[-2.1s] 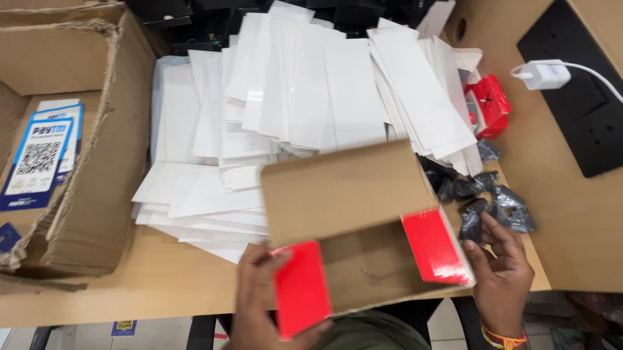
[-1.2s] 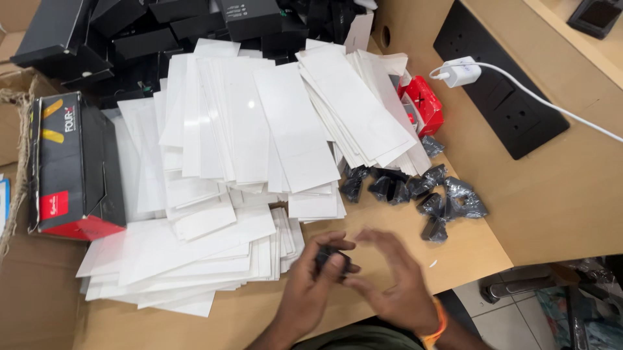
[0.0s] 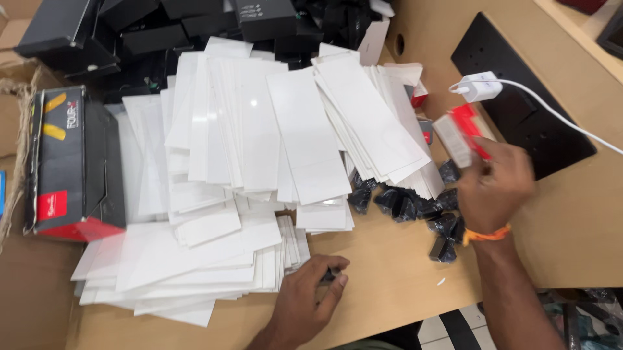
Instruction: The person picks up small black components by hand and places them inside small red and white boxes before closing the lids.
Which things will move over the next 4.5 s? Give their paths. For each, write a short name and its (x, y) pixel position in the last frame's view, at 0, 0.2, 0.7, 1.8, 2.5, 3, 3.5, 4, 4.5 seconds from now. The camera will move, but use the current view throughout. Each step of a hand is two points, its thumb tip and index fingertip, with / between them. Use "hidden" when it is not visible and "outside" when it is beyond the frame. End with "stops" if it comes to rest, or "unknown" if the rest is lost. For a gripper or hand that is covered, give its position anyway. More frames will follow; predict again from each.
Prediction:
small red and white box: (463, 136) (434, 192) (366, 287) (349, 279) (360, 282) (366, 284) (364, 274) (362, 276) (356, 283)
small wrapped black component: (329, 274) (324, 273) (349, 294) hidden (353, 273) (365, 267) (370, 256) (371, 252) (376, 258)
left hand: (344, 278)/(343, 263) (337, 272)/(339, 261) (358, 306)/(360, 281) (338, 314)/(349, 274) (344, 282)/(361, 246) (379, 289)/(360, 256) (362, 268)/(360, 249) (361, 266)/(357, 223) (363, 227)/(370, 213)
right hand: (475, 154)/(477, 141) (462, 218)/(488, 199) (384, 300)/(383, 302) (386, 298)/(379, 273) (379, 266)/(377, 238) (378, 268)/(376, 249) (365, 269)/(375, 241) (367, 260)/(368, 249) (368, 262)/(372, 256)

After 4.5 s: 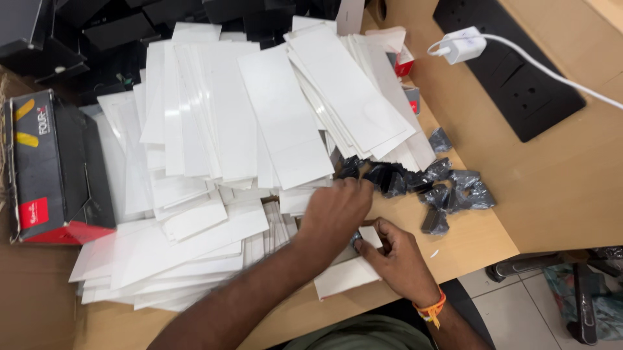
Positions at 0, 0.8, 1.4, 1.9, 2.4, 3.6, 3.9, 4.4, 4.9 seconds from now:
small red and white box: (349, 262) (355, 261) (359, 260) (356, 259) (352, 264) (347, 271) (350, 275) (342, 270) (342, 270)
small wrapped black component: (349, 175) (341, 237) (346, 245) (349, 252) (351, 250) (347, 259) stops
small wrapped black component: (377, 176) (377, 176) (377, 176) (377, 176) (377, 176) (379, 171) (360, 239) (332, 252) (329, 254)
left hand: (349, 206)/(356, 192) (327, 252)/(352, 249) (339, 263)/(366, 241) (327, 263)/(356, 227) (326, 249)/(360, 213) (375, 190)/(378, 180) (351, 255)/(359, 228) (335, 262)/(318, 253) (331, 262)/(321, 248)
right hand: (358, 241)/(362, 235) (364, 243)/(363, 229) (367, 245)/(363, 228) (364, 246)/(364, 229) (362, 247)/(370, 239) (355, 259)/(358, 239) (356, 258)/(358, 240) (349, 258)/(350, 241) (361, 254)/(369, 217)

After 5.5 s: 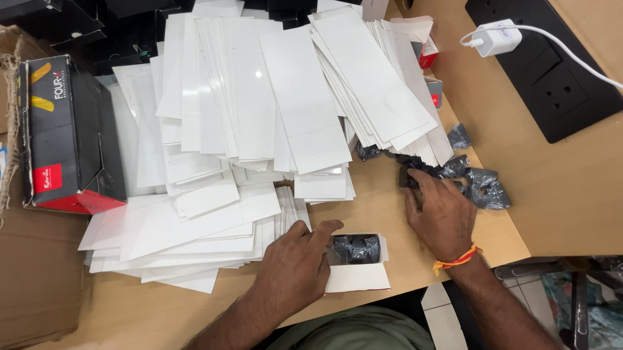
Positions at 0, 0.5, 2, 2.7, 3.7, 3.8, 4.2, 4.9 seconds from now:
small red and white box: (354, 262) (355, 264) (353, 263) (348, 254) (349, 254) (349, 254) (353, 247) (348, 245)
small wrapped black component: (409, 177) (404, 179) (335, 256) (329, 243) (334, 238) (337, 240) (337, 234) (325, 237)
left hand: (322, 257)/(335, 223) (331, 263)/(340, 221) (346, 272)/(331, 237) (342, 256)/(329, 233) (343, 255)/(326, 235) (344, 255)/(326, 236) (340, 243)/(330, 217) (329, 252)/(310, 211)
right hand: (408, 190)/(415, 168) (397, 194)/(407, 168) (358, 265)/(343, 239) (358, 256)/(351, 242) (360, 256)/(355, 237) (359, 256)/(356, 236) (362, 255)/(358, 231) (400, 254)/(365, 212)

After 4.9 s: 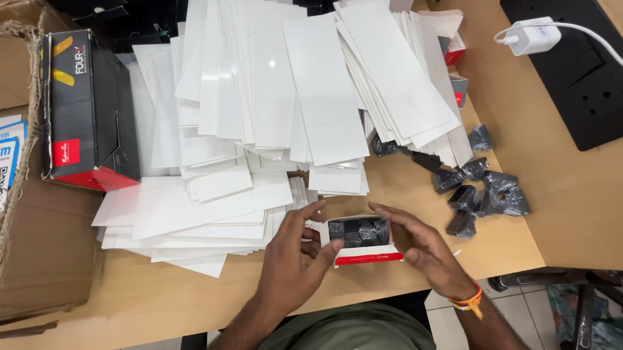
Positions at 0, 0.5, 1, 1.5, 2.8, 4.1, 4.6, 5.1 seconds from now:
small red and white box: (360, 240) (363, 238) (364, 246) (362, 244) (358, 233) (350, 210) stops
left hand: (340, 246)/(323, 204) (341, 251)/(346, 228) (352, 263)/(355, 234) (343, 254)/(354, 232) (354, 244)/(346, 222) (369, 270)/(381, 254) (367, 271)/(378, 256) (432, 186)/(463, 159)
right hand: (414, 253)/(378, 209) (374, 267)/(377, 203) (370, 262)/(394, 191) (368, 263)/(385, 193) (377, 245)/(375, 210) (443, 80)/(439, 75) (455, 88)/(463, 71) (463, 93)/(469, 75)

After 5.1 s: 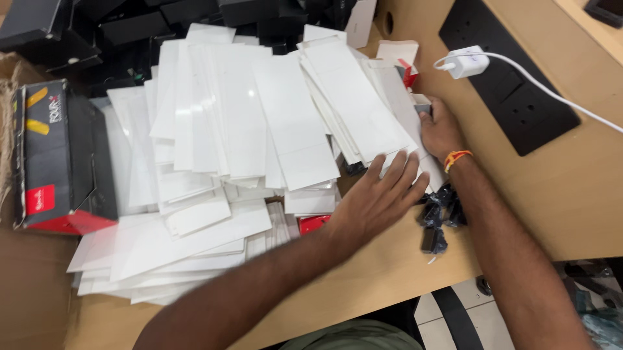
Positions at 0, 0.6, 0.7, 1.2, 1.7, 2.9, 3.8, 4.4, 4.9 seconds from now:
small red and white box: (422, 107) (417, 112) (416, 114) (418, 109) (419, 109) (450, 162) (422, 236) (338, 293) (324, 286)
small wrapped black component: (433, 241) (433, 241) (433, 241) (433, 241) (433, 241) (433, 241) (433, 241) (433, 241) (414, 249)
stack of white sheets: (360, 102) (348, 91) (343, 84) (342, 77) (352, 89) (330, 57) (343, 88) stops
left hand: (400, 201)/(424, 174) (400, 157)/(408, 144) (375, 132)/(386, 120) (370, 144)/(384, 126) (417, 192)/(436, 172) (376, 86)/(388, 80) (402, 273)/(407, 200) (324, 319)/(313, 286) (307, 306)/(290, 276)
right hand: (422, 112)/(425, 95) (419, 115)/(424, 98) (419, 118)/(424, 99) (413, 119)/(420, 98) (414, 121)/(422, 103) (454, 188)/(488, 157) (426, 273)/(462, 230) (396, 291)/(416, 244) (416, 262)/(421, 235)

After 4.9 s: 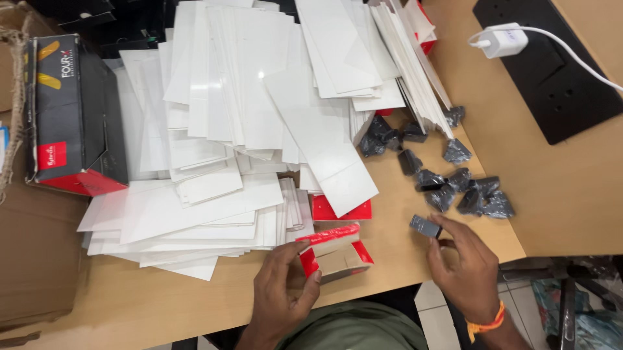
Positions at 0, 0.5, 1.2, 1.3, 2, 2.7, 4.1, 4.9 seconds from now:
small red and white box: (335, 254) (338, 252) (341, 245) (338, 247) (335, 256) (342, 257) (329, 244) (328, 242)
small wrapped black component: (425, 227) (349, 253) (358, 260) (352, 267) (347, 266) hidden hidden hidden
small wrapped black component: (441, 197) (441, 197) (441, 197) (441, 197) (430, 190) (398, 271) (340, 258) (336, 254)
left hand: (317, 271)/(302, 241) (308, 269)/(307, 248) (341, 290)/(342, 257) (354, 292)/(347, 255) (347, 274)/(349, 257) (340, 268)/(348, 254) (349, 280)/(335, 236) (341, 253)/(318, 232)
right hand: (428, 238)/(436, 211) (355, 271)/(357, 245) (351, 274)/(361, 214) (351, 287)/(359, 220) (436, 210)/(427, 177) (399, 284)/(380, 241) (347, 277)/(363, 232) (352, 273)/(348, 239)

